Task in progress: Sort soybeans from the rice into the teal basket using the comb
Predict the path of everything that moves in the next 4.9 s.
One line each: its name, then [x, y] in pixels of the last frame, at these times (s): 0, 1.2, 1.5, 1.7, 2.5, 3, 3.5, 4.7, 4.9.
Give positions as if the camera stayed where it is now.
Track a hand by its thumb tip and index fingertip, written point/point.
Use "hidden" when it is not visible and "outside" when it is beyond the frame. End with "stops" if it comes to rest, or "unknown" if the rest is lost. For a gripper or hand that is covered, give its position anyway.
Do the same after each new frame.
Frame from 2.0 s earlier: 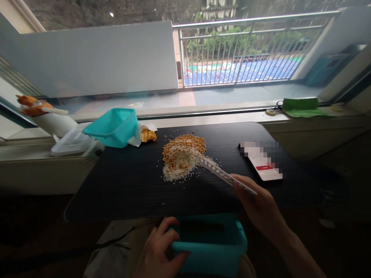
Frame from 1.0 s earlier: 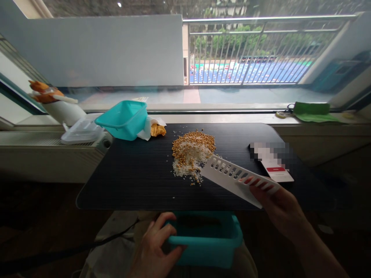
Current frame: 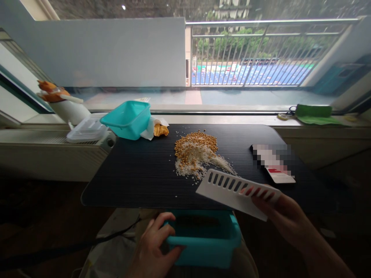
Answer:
white slotted plastic comb: [237, 194] [235, 180] [236, 182] [239, 182] [232, 178] [226, 184] [233, 178] [226, 179] [226, 180]
right hand: [254, 197]/[245, 193] [246, 182]/[239, 178] [250, 185]/[243, 181] [253, 185]/[245, 180] [243, 182]/[237, 178] [238, 186]/[232, 184] [243, 181]/[238, 177] [237, 179]/[233, 177] [239, 182]/[234, 179]

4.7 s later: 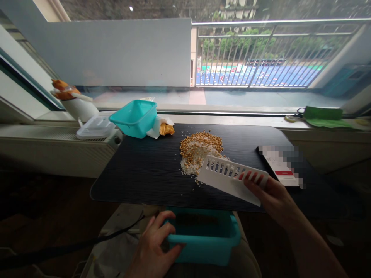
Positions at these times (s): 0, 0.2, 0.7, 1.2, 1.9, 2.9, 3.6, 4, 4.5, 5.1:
white slotted plastic comb: [232, 179] [232, 180] [218, 190] [246, 179] [228, 182] [218, 203] [231, 176] [215, 185] [235, 174] [240, 175]
teal plastic basket: [203, 235] [202, 235] [198, 233] [201, 234] [198, 234] [196, 234] [201, 234] [195, 233] [197, 233] [203, 234]
left hand: [173, 240]/[174, 243] [173, 239]/[173, 241] [168, 238]/[169, 241] [171, 238]/[172, 240] [172, 236]/[172, 238] [170, 236]/[168, 239] [172, 238]/[172, 240] [168, 235]/[167, 238] [169, 238]/[169, 239] [174, 239]/[175, 240]
right hand: [244, 180]/[239, 177] [246, 182]/[240, 179] [230, 194]/[223, 191] [256, 185]/[251, 179] [241, 186]/[234, 180] [234, 204]/[223, 201] [243, 181]/[236, 176] [227, 188]/[219, 184] [247, 179]/[241, 174] [252, 178]/[246, 174]

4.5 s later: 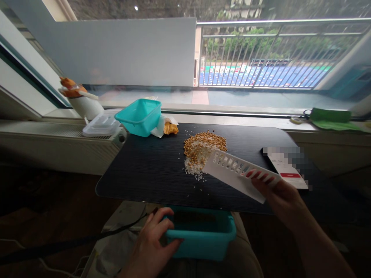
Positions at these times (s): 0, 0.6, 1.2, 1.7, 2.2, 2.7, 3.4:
white slotted plastic comb: [240, 175] [245, 176] [244, 191] [257, 199] [218, 189] [236, 170] [248, 198]
teal plastic basket: [200, 232] [207, 234] [209, 236] [208, 235] [209, 236] [209, 236] [211, 238]
left hand: [172, 236]/[173, 237] [177, 237]/[178, 239] [179, 237]/[180, 240] [178, 237]/[179, 240] [179, 238]/[180, 240] [179, 237]/[181, 239] [182, 237]/[184, 240]
right hand: [253, 180]/[246, 175] [258, 179]/[251, 175] [259, 194]/[251, 190] [278, 200]/[268, 196] [231, 192]/[223, 188] [248, 173]/[242, 170] [265, 198]/[256, 195]

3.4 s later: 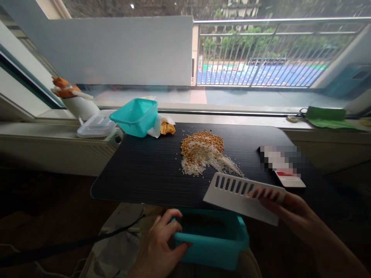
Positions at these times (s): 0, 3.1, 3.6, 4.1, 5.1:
white slotted plastic comb: [245, 198] [240, 186] [238, 199] [243, 174] [248, 182]
right hand: [262, 198]/[253, 194] [255, 186]/[242, 180] [257, 199]/[245, 196] [255, 177]/[247, 174] [263, 182]/[254, 179]

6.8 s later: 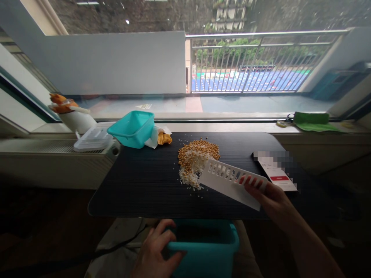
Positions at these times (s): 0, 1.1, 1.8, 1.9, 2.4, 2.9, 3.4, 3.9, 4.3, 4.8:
white slotted plastic comb: [234, 183] [227, 184] [221, 193] [217, 199] [193, 208] [220, 175] [220, 181] [218, 183] [222, 180] [218, 183]
teal plastic basket: [202, 246] [195, 246] [195, 246] [194, 246] [182, 243] [188, 243] [190, 244] stops
left hand: [174, 248]/[174, 251] [169, 248]/[168, 249] [168, 247]/[167, 250] [168, 247]/[167, 250] [158, 246]/[156, 248] [164, 244]/[162, 246] [166, 245]/[164, 247] stops
right hand: [245, 184]/[238, 181] [239, 185]/[232, 182] [234, 194]/[227, 191] [231, 197]/[223, 195] [208, 205]/[201, 204] [230, 176]/[225, 174] [232, 182]/[226, 178] [229, 185]/[222, 180] [233, 181]/[227, 177] [229, 183]/[223, 179]

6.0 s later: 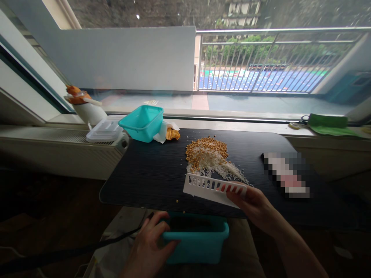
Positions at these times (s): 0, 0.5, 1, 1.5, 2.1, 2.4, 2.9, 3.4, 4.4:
white slotted plastic comb: [215, 189] [182, 205] [240, 180] [223, 180] [230, 174] [231, 174] [231, 186] [219, 202] [229, 177]
teal plastic basket: [195, 238] [166, 231] [192, 237] [203, 239] stops
left hand: [171, 236]/[169, 239] [148, 231]/[143, 234] [169, 237]/[167, 238] [175, 240]/[176, 241] [176, 238]/[176, 240] stops
right hand: [227, 193]/[219, 190] [197, 205]/[190, 205] [247, 186]/[243, 181] [232, 184]/[226, 180] [241, 177]/[235, 173] [241, 177]/[235, 173] [243, 190]/[235, 185] [234, 206]/[224, 204] [241, 182]/[235, 177]

